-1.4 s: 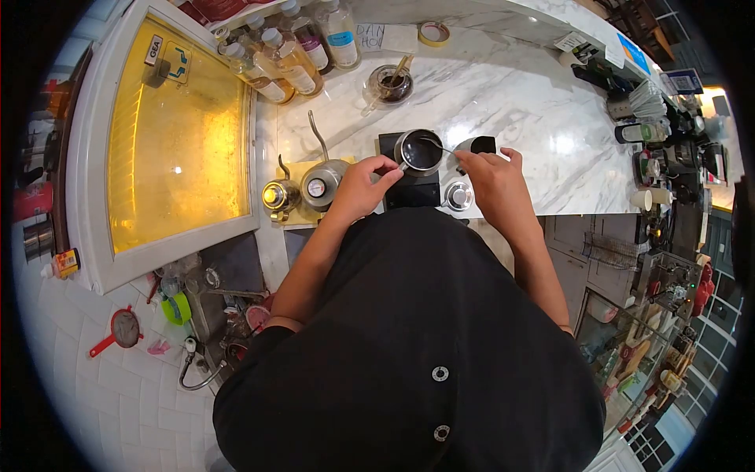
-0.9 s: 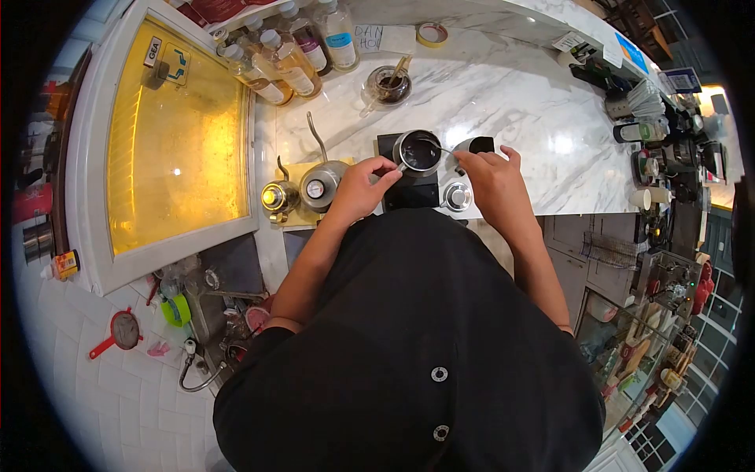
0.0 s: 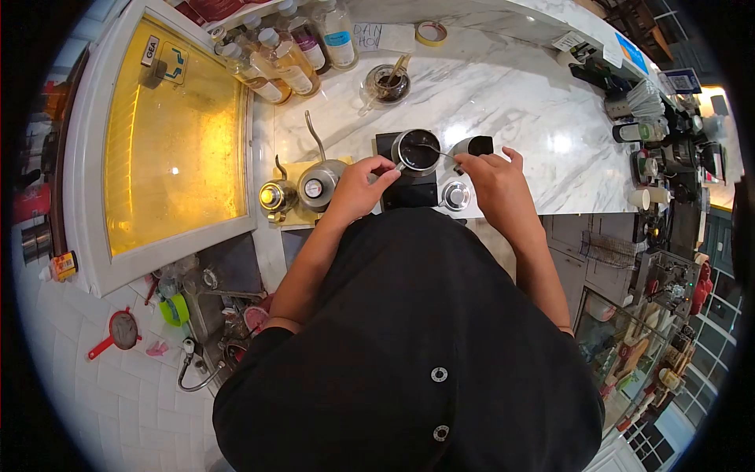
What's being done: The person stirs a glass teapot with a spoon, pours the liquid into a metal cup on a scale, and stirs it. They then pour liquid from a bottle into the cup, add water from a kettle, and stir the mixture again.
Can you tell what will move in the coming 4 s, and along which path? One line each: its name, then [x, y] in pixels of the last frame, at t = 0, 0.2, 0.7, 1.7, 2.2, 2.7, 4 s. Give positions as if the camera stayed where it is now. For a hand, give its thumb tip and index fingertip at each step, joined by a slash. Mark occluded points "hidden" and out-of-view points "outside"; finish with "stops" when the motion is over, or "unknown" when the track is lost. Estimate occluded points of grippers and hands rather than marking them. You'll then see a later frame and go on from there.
metal spoon: [438, 151] [438, 145] [436, 145] [437, 147] [435, 148] [447, 153] [497, 159]
right hand: [477, 175]/[461, 156] [475, 170]/[458, 151] [475, 171]/[457, 150] [474, 172]/[457, 153] [473, 172]/[456, 155] [482, 176]/[470, 161] [499, 163]/[501, 150]

